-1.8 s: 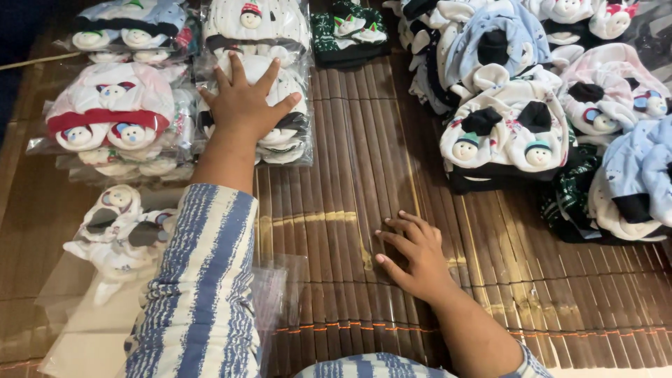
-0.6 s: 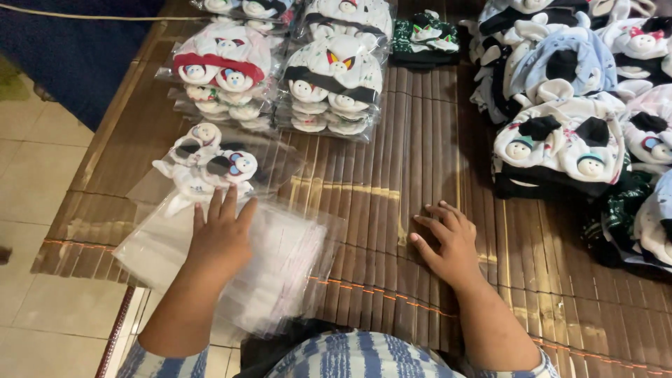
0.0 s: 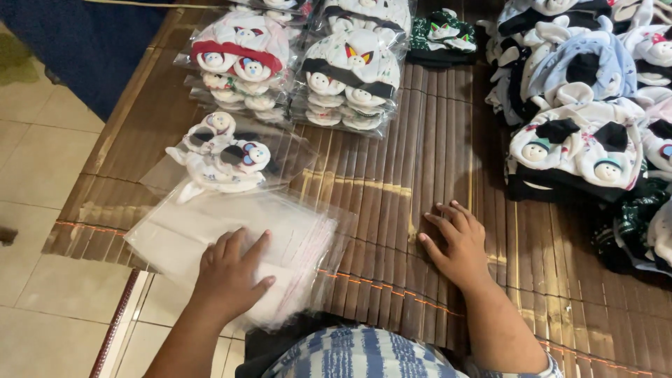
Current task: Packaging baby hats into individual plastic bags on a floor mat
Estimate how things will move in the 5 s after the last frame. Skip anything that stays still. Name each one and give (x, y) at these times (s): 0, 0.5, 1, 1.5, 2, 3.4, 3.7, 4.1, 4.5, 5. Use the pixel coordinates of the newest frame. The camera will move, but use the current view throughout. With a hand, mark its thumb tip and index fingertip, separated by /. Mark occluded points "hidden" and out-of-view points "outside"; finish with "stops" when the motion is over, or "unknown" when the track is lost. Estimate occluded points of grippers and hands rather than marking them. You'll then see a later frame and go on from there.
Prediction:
green and white baby hat with ears: (441, 44) (441, 44) (441, 44) (434, 37) (437, 61) (423, 215) (417, 209) (424, 214) stops
green baby bootie with white toe: (443, 27) (443, 27) (443, 27) (433, 19) (435, 49) (416, 197) (411, 194) (411, 196) (368, 175) (359, 200)
green baby bootie with white toe: (463, 38) (463, 38) (463, 38) (454, 29) (458, 62) (444, 220) (440, 214) (443, 216) (444, 210) (496, 214)
left hand: (270, 280)/(264, 234) (306, 260)/(294, 218) (352, 221)/(349, 188) (352, 223)/(348, 189) (349, 220)/(347, 190) (384, 230)/(394, 214) (402, 218)/(420, 193) (401, 220)/(416, 196) (362, 189)/(363, 173) (345, 228)/(362, 213)
right hand: (423, 239)/(429, 215) (425, 234)/(433, 212) (422, 132)/(428, 119) (430, 75)/(437, 69) (432, 102)/(436, 98) (413, 267)/(410, 260) (417, 253)/(420, 212) (418, 241)/(421, 216) (446, 233)/(446, 214) (518, 222)/(521, 215)

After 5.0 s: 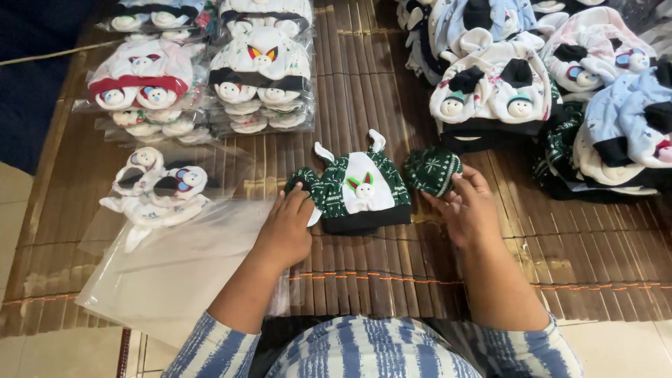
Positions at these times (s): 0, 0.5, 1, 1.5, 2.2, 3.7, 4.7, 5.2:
green and white baby hat with ears: (363, 192) (363, 192) (364, 182) (361, 187) (356, 187) (365, 178) (358, 184) (371, 182)
green baby bootie with white toe: (434, 172) (424, 176) (403, 215) stops
left hand: (299, 225)/(313, 206) (351, 230)/(355, 201) (359, 216)/(366, 190) (337, 215)/(347, 192) (364, 204)/(371, 197) (379, 180)/(386, 168) (353, 212)/(356, 193) (369, 205)/(367, 193)
right hand: (457, 174)/(458, 167) (414, 211)/(407, 192) (397, 226)/(394, 189) (403, 209)/(397, 189) (388, 222)/(387, 196) (389, 225)/(388, 212) (374, 198)/(363, 175) (298, 216)/(282, 190)

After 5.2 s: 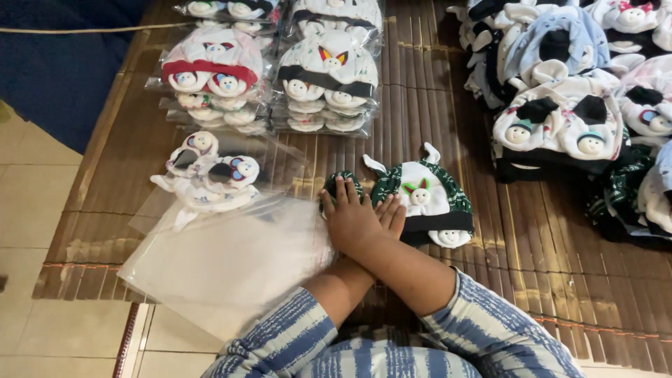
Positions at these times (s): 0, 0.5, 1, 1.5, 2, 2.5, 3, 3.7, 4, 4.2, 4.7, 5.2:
green and white baby hat with ears: (420, 197) (416, 198) (417, 201) (416, 199) (421, 194) (424, 194) (419, 193) (413, 195) (414, 198) (413, 200) (412, 199) (406, 195)
green baby bootie with white toe: (342, 191) (444, 167) (442, 190) (451, 193) (413, 220) (401, 230) (391, 231) (398, 235) (398, 237) (397, 239) (403, 241) (392, 235)
green baby bootie with white toe: (449, 235) (449, 235) (449, 235) (449, 235) (449, 235) (449, 235) (449, 235) (436, 235) (438, 239) (437, 240) (434, 242) (431, 237)
left hand: (406, 218)/(406, 207) (392, 223)/(404, 205) (395, 222)/(404, 219) (399, 219)/(398, 211) (398, 202)/(394, 197) (389, 215)/(394, 207) (378, 219)/(386, 212) (376, 224)/(386, 222) (377, 226)/(382, 229) (377, 234)/(381, 231) (395, 233)/(403, 214) (380, 206)/(355, 192)
right hand: (336, 219)/(324, 190) (455, 189)/(445, 150) (437, 223)/(424, 197) (459, 222)/(457, 186) (403, 250)/(395, 224) (401, 248)/(395, 225) (395, 251)/(388, 228) (449, 235)/(447, 220) (457, 236)/(456, 226) (453, 240)/(453, 231) (446, 238)/(433, 215) (428, 206)/(454, 200)

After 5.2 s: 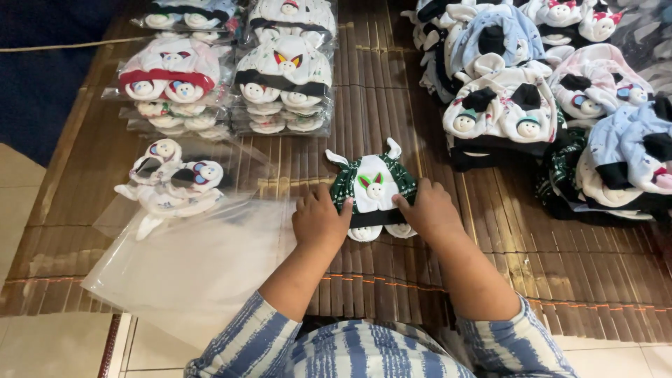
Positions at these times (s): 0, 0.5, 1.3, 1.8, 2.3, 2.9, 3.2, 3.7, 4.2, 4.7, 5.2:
green and white baby hat with ears: (374, 191) (375, 191) (374, 190) (376, 192) (376, 192) (376, 192) (376, 192) (376, 192) (379, 193) (378, 193) (407, 203)
green baby bootie with white toe: (363, 231) (369, 230) (367, 231) (364, 232) (364, 232) (364, 232) (364, 232) (366, 233) (368, 234) (363, 233) (397, 244)
green baby bootie with white toe: (400, 229) (402, 226) (402, 227) (402, 227) (403, 227) (403, 227) (403, 227) (403, 227) (399, 231) (403, 227) (438, 234)
clear plastic bag: hidden hidden (235, 236) (257, 210) (273, 208) (316, 172) (299, 187) (264, 239) (277, 228) (275, 220) (270, 222)
left hand: (350, 204)/(324, 192) (359, 200)/(338, 191) (269, 167)/(269, 156) (332, 222)/(333, 215) (284, 227)/(276, 200) (268, 206)/(246, 179) (256, 191)/(248, 162) (199, 190)/(204, 173) (323, 230)/(322, 200) (321, 245)/(316, 209) (332, 236)/(336, 198)
right hand: (397, 200)/(422, 193) (396, 201)/(413, 186) (397, 198)/(418, 182) (312, 175)/(314, 178) (348, 176)/(344, 168) (364, 174)/(370, 153) (372, 193)/(367, 188) (325, 243)/(320, 238) (388, 193)/(391, 166) (398, 209)/(419, 197) (433, 206)/(444, 197)

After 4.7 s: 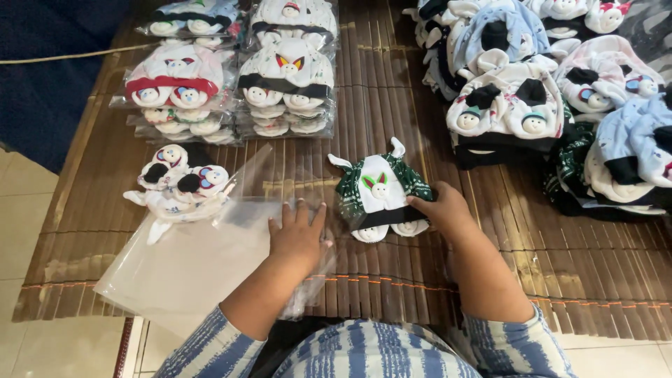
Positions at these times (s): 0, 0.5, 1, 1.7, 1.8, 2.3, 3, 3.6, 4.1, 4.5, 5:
green and white baby hat with ears: (383, 191) (414, 201) (407, 199) (402, 191) (399, 191) (396, 196) (400, 194) (399, 193) (454, 190) (476, 212) (457, 269)
green baby bootie with white toe: (370, 232) (404, 242) (399, 241) hidden hidden hidden hidden hidden hidden hidden hidden
green baby bootie with white toe: (410, 226) (445, 232) (435, 235) hidden hidden hidden hidden hidden hidden hidden hidden
clear plastic bag: (281, 220) (277, 222) (276, 216) (276, 216) (276, 216) (269, 220) (281, 210) (300, 199) (352, 189) (360, 176) (364, 177)
left hand: (328, 244)/(322, 208) (338, 235)/(342, 197) (388, 202)/(363, 186) (388, 194)/(385, 183) (388, 200)/(383, 185) (309, 277)/(299, 249) (315, 248)/(322, 222) (335, 257)/(338, 248) (373, 252)/(384, 240) (382, 219)/(387, 213) (388, 212)/(386, 205)
right hand: (404, 207)/(426, 195) (440, 204)/(450, 194) (421, 200)/(448, 196) (386, 228)/(397, 189) (391, 222)/(394, 192) (394, 218)/(391, 194) (401, 217)/(399, 187) (399, 220)/(396, 192) (466, 217)/(469, 182) (504, 247)/(504, 205) (506, 299)/(476, 255)

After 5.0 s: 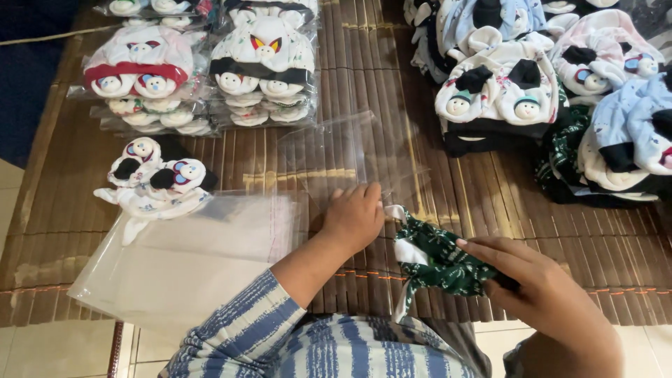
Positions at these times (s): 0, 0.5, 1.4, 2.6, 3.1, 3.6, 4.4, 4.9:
green and white baby hat with ears: (446, 260) (418, 215) (404, 202) (395, 191) (391, 187) (385, 173) (376, 162) (361, 148)
green baby bootie with white toe: hidden hidden hidden hidden hidden hidden (368, 205) (354, 192)
green baby bootie with white toe: hidden hidden hidden hidden hidden hidden (412, 194) (398, 176)
clear plastic bag: (349, 168) (352, 168) (371, 171) (385, 176) (392, 179) (381, 169) (374, 160) (365, 156)
left hand: (376, 203)/(373, 195) (379, 207)/(378, 203) (402, 209)/(401, 201) (419, 229)/(424, 203) (403, 236)/(408, 214) (399, 220)/(408, 196) (357, 225)/(366, 193) (354, 222)/(358, 192)
right hand: (495, 291)/(465, 247) (444, 240)/(439, 200) (419, 220)/(440, 203) (399, 241)/(408, 209) (388, 253)/(389, 217) (384, 236)/(382, 198) (371, 220)/(372, 187) (362, 206)/(359, 174)

